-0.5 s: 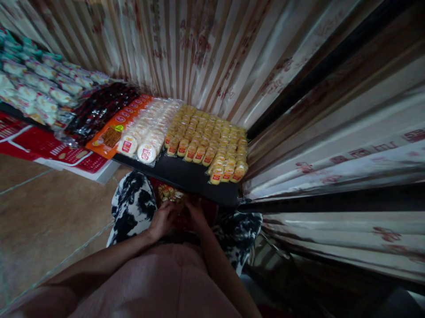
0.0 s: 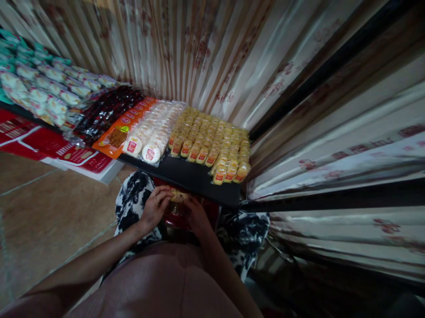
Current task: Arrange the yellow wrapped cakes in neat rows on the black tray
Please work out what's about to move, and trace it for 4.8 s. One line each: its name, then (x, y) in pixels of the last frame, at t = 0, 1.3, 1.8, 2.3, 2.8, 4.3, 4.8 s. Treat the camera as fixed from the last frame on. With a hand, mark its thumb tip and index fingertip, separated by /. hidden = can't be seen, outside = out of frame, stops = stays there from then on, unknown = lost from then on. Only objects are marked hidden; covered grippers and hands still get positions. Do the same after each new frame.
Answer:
yellow wrapped cake: (177, 196) (196, 182) (207, 165) (215, 162) stops
left hand: (168, 196)/(174, 198) (195, 180)/(189, 173) (204, 165)/(211, 155) (211, 164)/(215, 153) (209, 165)/(212, 161) unknown
right hand: (185, 201)/(184, 196) (199, 189)/(199, 188) (219, 185)/(217, 179) (219, 184)/(216, 177) (215, 182)/(217, 174) (190, 191)/(192, 187) unknown

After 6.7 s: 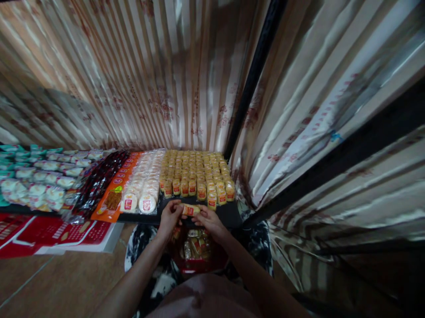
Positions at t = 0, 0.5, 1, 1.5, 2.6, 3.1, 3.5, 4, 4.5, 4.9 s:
yellow wrapped cake: (191, 210) (193, 198) (193, 189) stops
yellow wrapped cake: hidden hidden hidden hidden hidden hidden hidden (191, 247) (179, 238) (182, 233)
left hand: (185, 204)/(181, 203) (191, 195)/(193, 190) (193, 190)/(195, 182) (190, 204)/(194, 193) (196, 233)/(195, 239) (198, 238)/(200, 241) unknown
right hand: (193, 213)/(194, 207) (194, 212)/(194, 199) (194, 210)/(193, 197) (196, 208)/(194, 195) unknown

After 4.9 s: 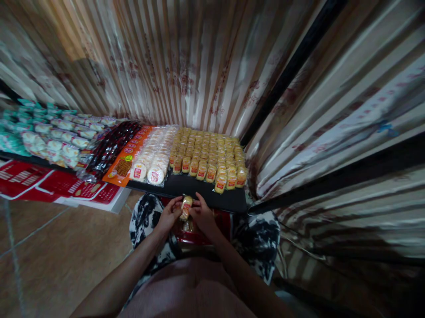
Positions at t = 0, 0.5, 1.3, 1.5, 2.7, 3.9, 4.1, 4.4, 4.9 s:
yellow wrapped cake: (186, 208) (189, 212) (190, 194) (190, 182) (195, 173) stops
left hand: (185, 210)/(184, 199) (187, 208)/(185, 203) (187, 195)/(190, 185) (189, 184)/(194, 176) (189, 174)/(193, 167) unknown
right hand: (191, 208)/(195, 193) (190, 215)/(192, 207) (202, 205)/(205, 195) (197, 200)/(196, 187) (195, 188)/(195, 174) unknown

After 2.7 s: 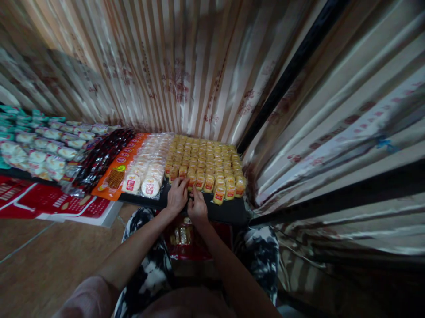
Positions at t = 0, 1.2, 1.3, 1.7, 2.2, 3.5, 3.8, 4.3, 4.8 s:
yellow wrapped cake: hidden hidden hidden hidden (188, 229) (183, 221) (182, 216) (186, 209) (179, 187)

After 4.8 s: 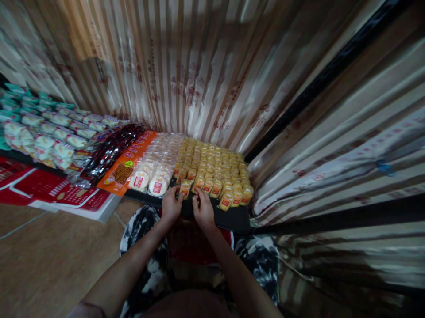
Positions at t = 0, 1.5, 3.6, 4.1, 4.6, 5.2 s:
yellow wrapped cake: (185, 189) (191, 181) stops

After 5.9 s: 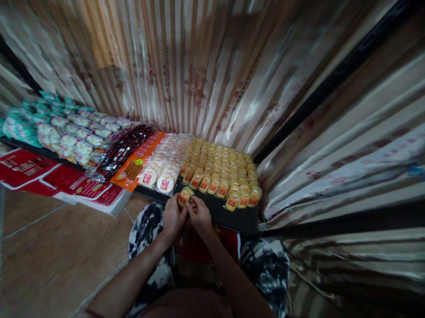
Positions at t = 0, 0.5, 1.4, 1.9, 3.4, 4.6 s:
yellow wrapped cake: (185, 197) (171, 183) (182, 174) (182, 173) stops
left hand: (185, 204)/(181, 195) (174, 187)/(167, 180) (184, 179)/(178, 173) (184, 178)/(177, 173) (183, 179)/(186, 175) (184, 187)/(187, 181)
right hand: (188, 204)/(187, 199) (188, 189)/(182, 179) (189, 186)/(185, 178) (189, 185)/(185, 182) stops

